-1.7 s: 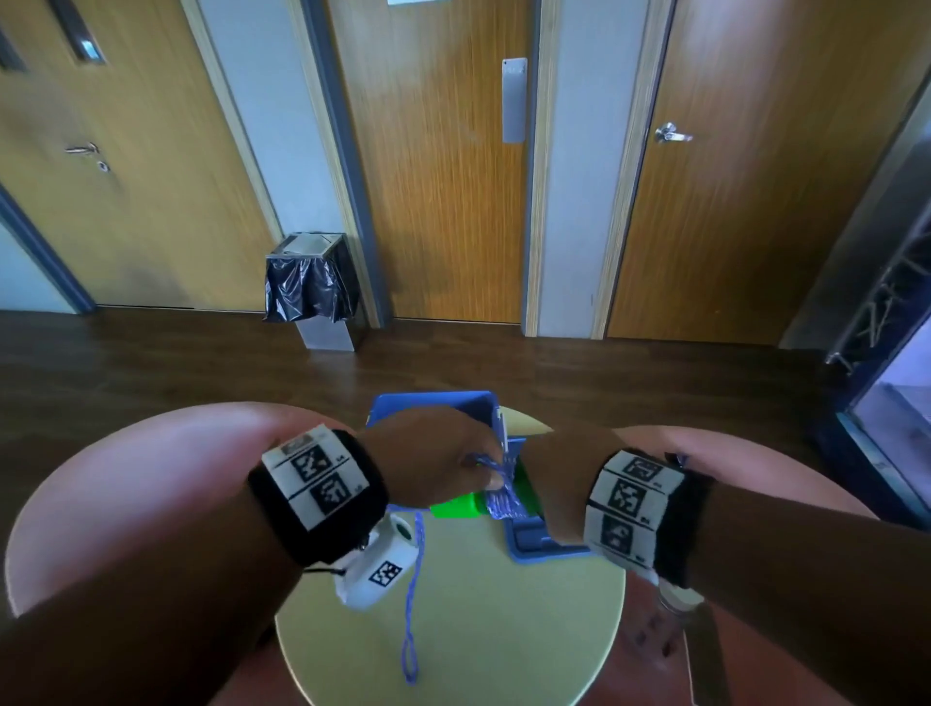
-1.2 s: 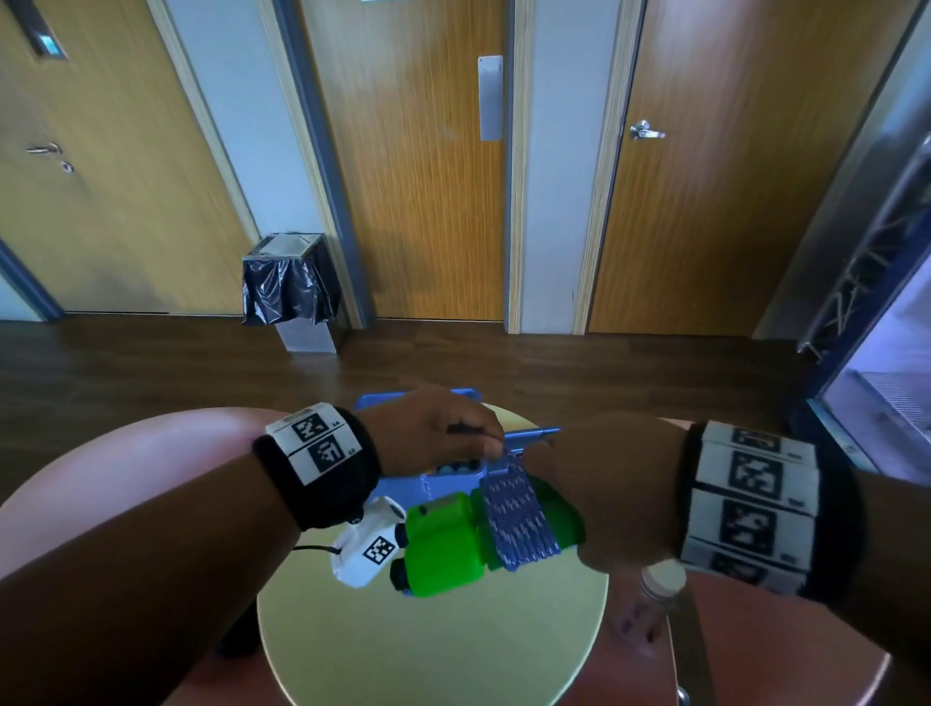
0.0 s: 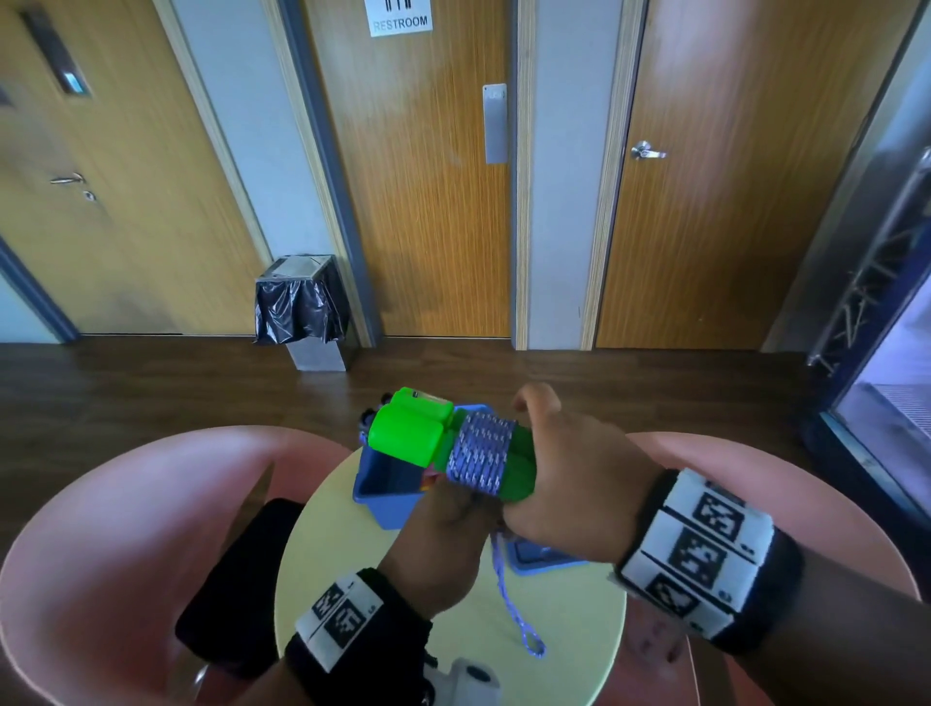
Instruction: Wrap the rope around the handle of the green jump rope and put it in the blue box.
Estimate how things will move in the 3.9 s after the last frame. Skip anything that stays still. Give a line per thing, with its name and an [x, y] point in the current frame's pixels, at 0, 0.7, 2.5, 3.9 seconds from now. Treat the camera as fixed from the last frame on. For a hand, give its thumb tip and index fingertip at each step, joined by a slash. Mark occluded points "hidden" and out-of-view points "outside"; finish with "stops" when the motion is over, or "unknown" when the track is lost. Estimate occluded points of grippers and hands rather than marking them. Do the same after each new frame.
green jump rope with blue cord: [463, 447] [439, 435] [224, 391] [277, 464]
left hand: [507, 499]/[517, 526] [450, 467]/[432, 520] [281, 439]/[263, 473] [240, 439]/[247, 437]
right hand: [502, 501]/[510, 412] [469, 476]/[466, 478] [224, 400]/[270, 377] [315, 436]/[345, 428]

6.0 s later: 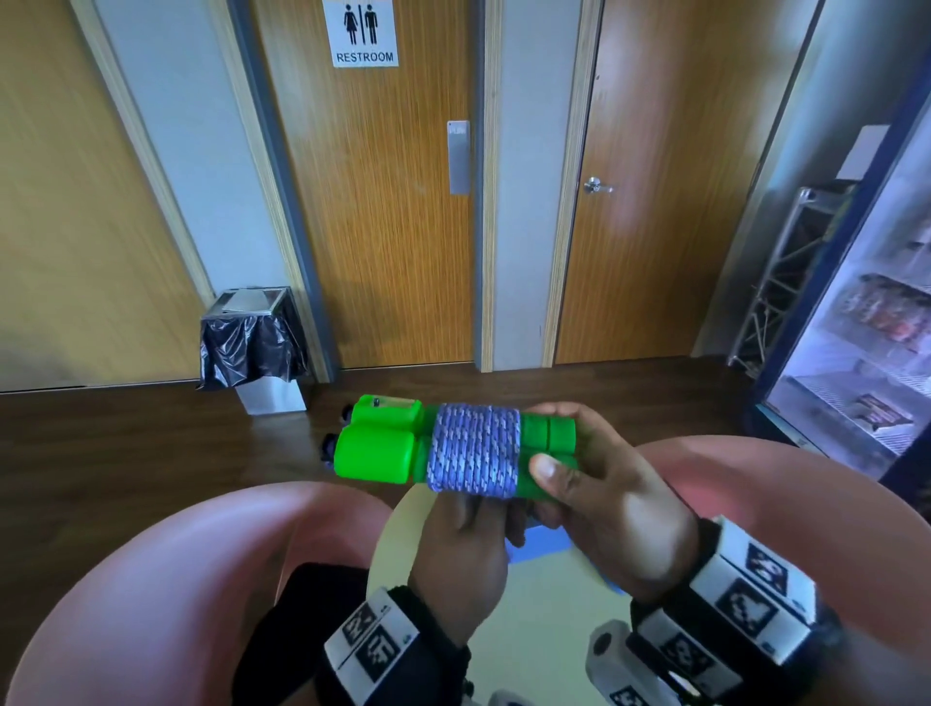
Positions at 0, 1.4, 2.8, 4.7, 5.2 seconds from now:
green jump rope with blue cord: [458, 448] [598, 490] [720, 454] hidden hidden
left hand: [509, 484]/[527, 506] [571, 432]/[568, 464] [665, 419]/[678, 419] unknown
right hand: [531, 461]/[523, 424] [580, 486]/[572, 446] [701, 442]/[689, 425] unknown

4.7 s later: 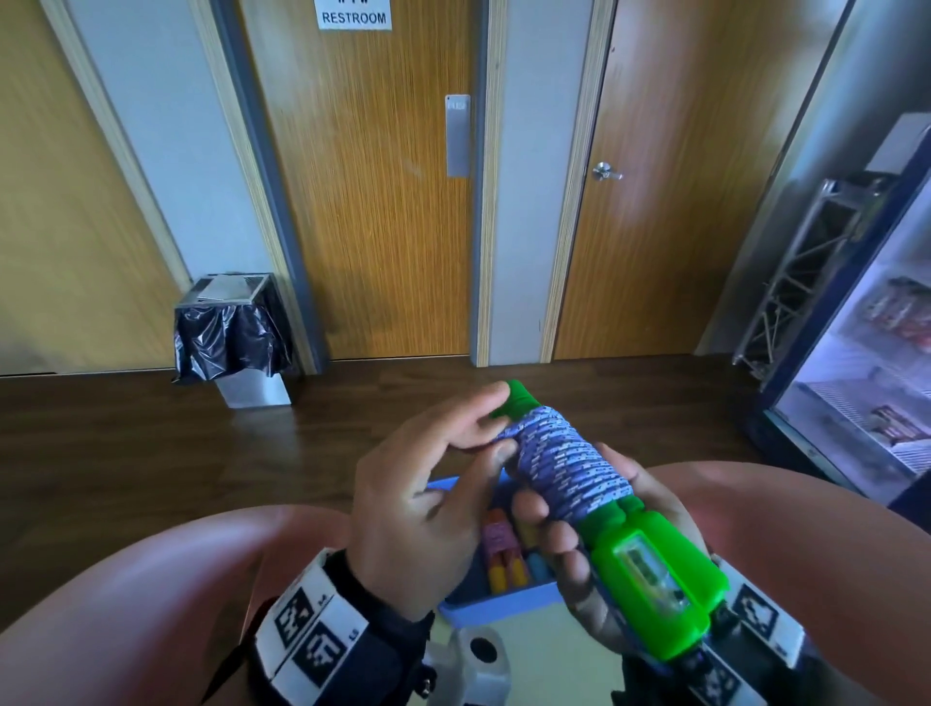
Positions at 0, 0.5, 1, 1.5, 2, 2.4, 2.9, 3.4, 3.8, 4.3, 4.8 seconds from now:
green jump rope with blue cord: hidden hidden hidden [545, 529] [556, 545] [564, 586] [547, 583] [527, 542] [526, 555] [525, 588] [519, 582]

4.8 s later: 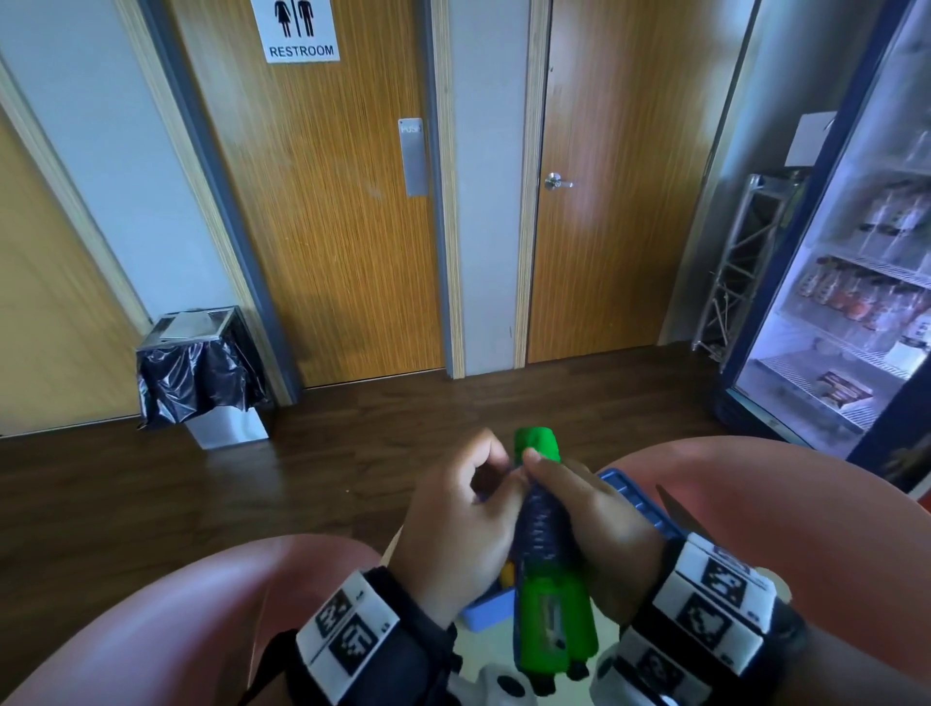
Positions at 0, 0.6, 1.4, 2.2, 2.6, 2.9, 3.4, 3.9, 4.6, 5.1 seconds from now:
green jump rope with blue cord: [545, 553] [701, 539] outside outside outside outside outside outside outside outside
left hand: [532, 468]/[511, 491] [675, 454]/[650, 461] [885, 468]/[876, 468] outside/[927, 413] [926, 422]/outside [917, 437]/[921, 426] [929, 436]/outside outside/[928, 425] [891, 425]/[889, 428] [921, 440]/[908, 436]
right hand: [513, 454]/[503, 476] [708, 429]/[609, 478] [911, 425]/[828, 487] [921, 387]/[875, 427] [914, 411]/[865, 446] [900, 414]/[871, 446] [915, 408]/[843, 445] [884, 407]/[852, 450] [867, 395]/[825, 430] [878, 415]/[903, 428]

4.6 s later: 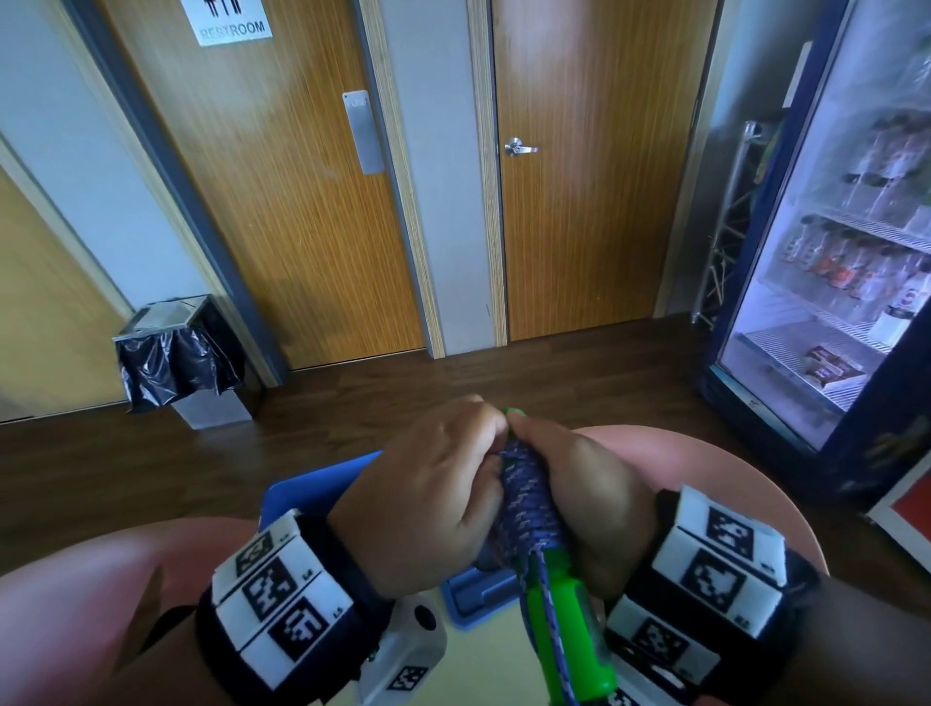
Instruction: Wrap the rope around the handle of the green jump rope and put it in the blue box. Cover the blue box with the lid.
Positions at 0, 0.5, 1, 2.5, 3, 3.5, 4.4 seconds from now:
green jump rope with blue cord: [540, 546] [553, 561] [541, 581] [406, 567] [306, 617] [310, 630] [316, 648]
left hand: [492, 447]/[500, 449] [504, 467]/[509, 460] [507, 487]/[509, 485] [363, 485]/[365, 499] [295, 526]/[296, 565] unknown
right hand: [494, 409]/[471, 447] [504, 432]/[489, 453] [528, 454]/[503, 431] [397, 624]/[403, 546] [278, 666]/[308, 585] unknown

